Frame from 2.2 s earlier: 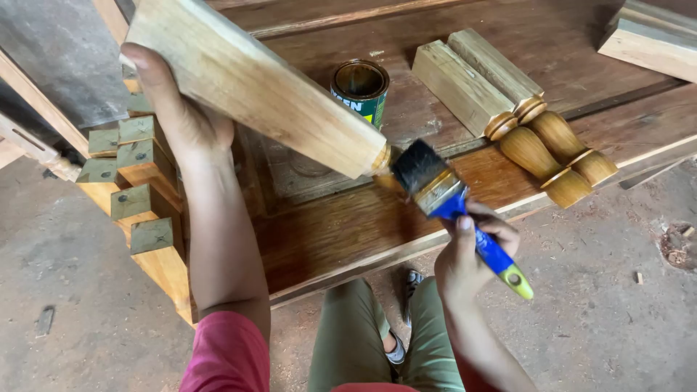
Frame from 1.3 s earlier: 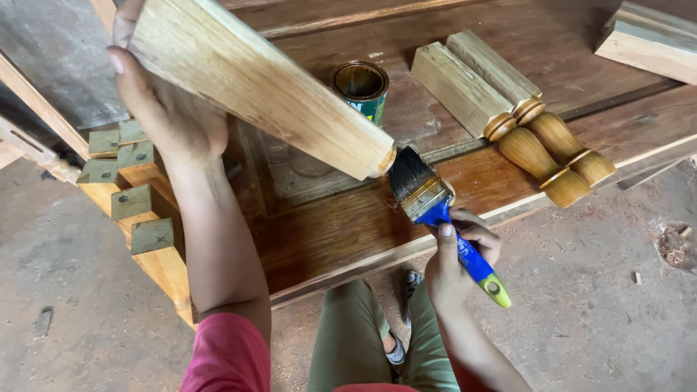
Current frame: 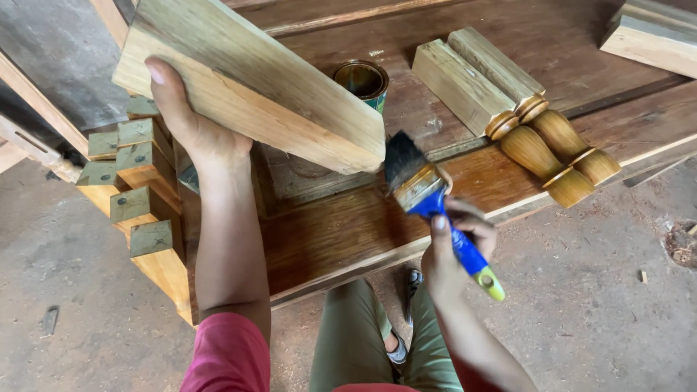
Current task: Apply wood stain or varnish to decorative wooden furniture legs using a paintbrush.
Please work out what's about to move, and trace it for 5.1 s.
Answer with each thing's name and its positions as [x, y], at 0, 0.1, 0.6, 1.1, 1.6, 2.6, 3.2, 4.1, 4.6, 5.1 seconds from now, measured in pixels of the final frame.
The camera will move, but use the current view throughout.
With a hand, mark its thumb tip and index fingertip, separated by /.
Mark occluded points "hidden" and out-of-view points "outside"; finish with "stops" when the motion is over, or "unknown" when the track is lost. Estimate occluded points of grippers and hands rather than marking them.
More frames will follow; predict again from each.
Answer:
blue-handled paintbrush: [433, 207] [423, 223] [451, 184] [420, 230] [425, 204] [454, 165] [401, 226] [425, 200] [434, 196] [417, 222]
left hand: [150, 76]/[173, 23] [146, 74]/[170, 22] [146, 94]/[163, 30] [142, 89]/[168, 28] [161, 57]/[153, 18] [156, 56]/[163, 19] [155, 53]/[158, 20] [150, 54]/[162, 20] [144, 55]/[166, 18] [135, 60]/[167, 12]
right hand: [438, 221]/[458, 226] [431, 235]/[453, 238] [460, 192]/[480, 194] [426, 243]/[447, 248] [427, 215]/[446, 220] [462, 173]/[482, 178] [403, 232]/[420, 235] [425, 210]/[437, 212] [439, 205]/[451, 210] [417, 231]/[432, 236]

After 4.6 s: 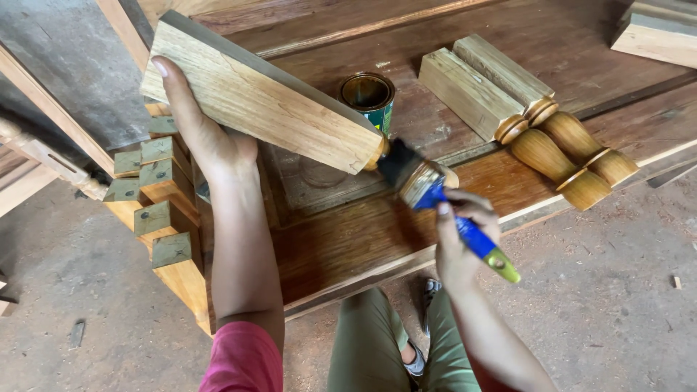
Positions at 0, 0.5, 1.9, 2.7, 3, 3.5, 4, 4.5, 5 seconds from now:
wooden furniture leg with turned foot: [281, 107] [286, 105] [270, 120] [265, 136] [265, 138] [264, 146] [263, 144] [262, 140] [260, 130]
blue-handled paintbrush: [438, 200] [421, 226] [473, 196] [494, 168] [465, 237] [501, 182] [487, 218] [518, 205] [527, 201]
left hand: [158, 76]/[179, 41] [150, 81]/[180, 36] [121, 119]/[146, 46] [142, 111]/[170, 46] [155, 96]/[165, 49] [161, 104]/[160, 50] [166, 103]/[168, 57] [161, 95]/[164, 54] [122, 123]/[161, 39]
right hand: [443, 208]/[455, 213] [422, 235]/[437, 239] [492, 195]/[512, 195] [509, 170]/[536, 177] [473, 241]/[505, 242] [514, 176]/[545, 179] [492, 215]/[527, 218] [527, 198]/[554, 205] [535, 192]/[566, 195]

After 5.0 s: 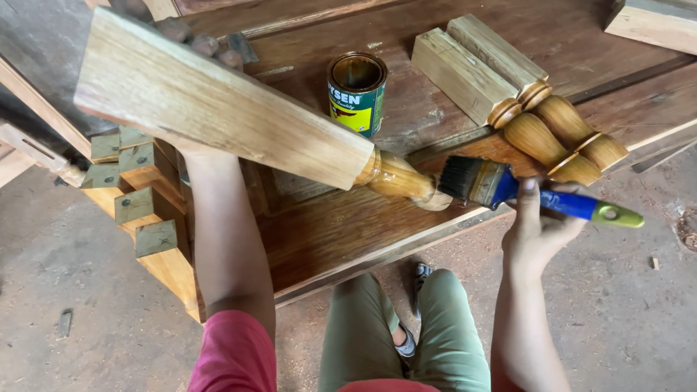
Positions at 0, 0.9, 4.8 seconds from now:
wooden furniture leg with turned foot: [248, 118] [249, 124] [270, 116]
blue-handled paintbrush: [523, 192] [517, 173] [480, 166]
left hand: [96, 109]/[135, 15] [127, 94]/[157, 39] [140, 90]/[147, 67]
right hand: [531, 183]/[561, 186] [526, 164]/[557, 165] [478, 162]/[502, 162]

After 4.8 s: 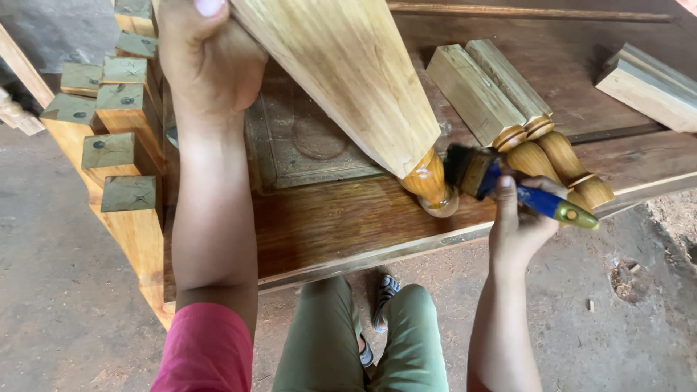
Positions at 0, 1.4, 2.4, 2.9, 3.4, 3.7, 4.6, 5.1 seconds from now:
blue-handled paintbrush: [506, 185] [489, 214] [492, 200] [514, 228] [459, 253] [476, 239] [488, 218] [511, 210]
right hand: [506, 181]/[528, 185] [489, 212]/[503, 217] [487, 203]/[507, 205] [513, 231]/[531, 239] [454, 253]/[468, 259] [474, 240]/[487, 245] [493, 219]/[518, 225] [527, 212]/[544, 219]

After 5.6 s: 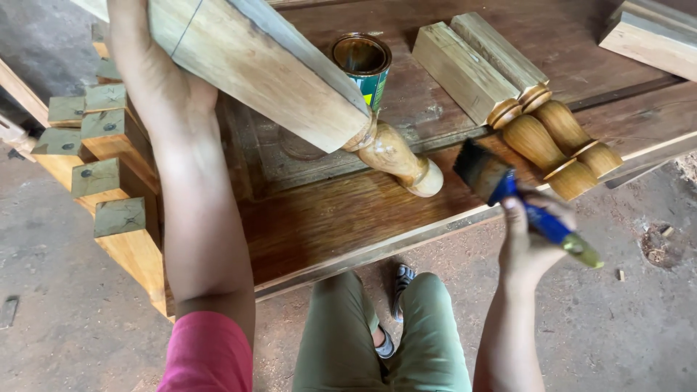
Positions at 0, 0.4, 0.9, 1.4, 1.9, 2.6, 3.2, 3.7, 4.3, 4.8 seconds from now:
wooden furniture leg with turned foot: [278, 74] [281, 73] [284, 69] [277, 69] [273, 74] [267, 72] [270, 74] [263, 74] [264, 75] [256, 77]
blue-handled paintbrush: [516, 198] [468, 239] [506, 187] [511, 185] [512, 193] [494, 202] [491, 206] [494, 206] [510, 200] [509, 199]
left hand: outside outside [113, 7]/outside [87, 24]/outside [92, 8]/outside [105, 8]/outside [119, 3]/outside [90, 17]/outside [81, 12]/outside [79, 26]/outside
right hand: [508, 202]/[527, 207] [464, 254]/[478, 253] [516, 184]/[531, 177] [528, 178]/[544, 179] [533, 186]/[545, 189] [521, 196]/[526, 200] [513, 200]/[520, 203] [516, 201]/[522, 205] [531, 197]/[534, 201] [529, 195]/[535, 200]

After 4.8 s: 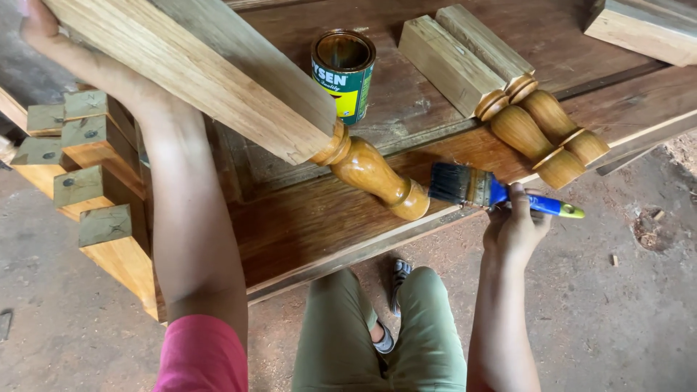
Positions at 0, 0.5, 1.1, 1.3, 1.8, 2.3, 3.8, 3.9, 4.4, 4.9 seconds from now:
wooden furniture leg with turned foot: [237, 82] [235, 86] [236, 83] [245, 77] [246, 79] [244, 81] [212, 103] [213, 103] [221, 82] [221, 62]
blue-handled paintbrush: [499, 192] [484, 183] [478, 208] [474, 214] [456, 220] [483, 208] [492, 195] [489, 193] [503, 238] [509, 229]
left hand: [53, 39]/outside [37, 39]/outside [62, 31]/outside [59, 30]/outside [55, 22]/outside [45, 31]/outside [48, 36]/outside [47, 35]/outside [33, 33]/outside [30, 5]/outside
right hand: [519, 187]/[524, 191] [501, 176]/[510, 183] [499, 205]/[513, 213] [489, 218]/[506, 222] [467, 224]/[493, 234] [501, 205]/[515, 216] [509, 184]/[515, 195] [506, 184]/[513, 196] [516, 232]/[530, 239] [524, 226]/[531, 236]

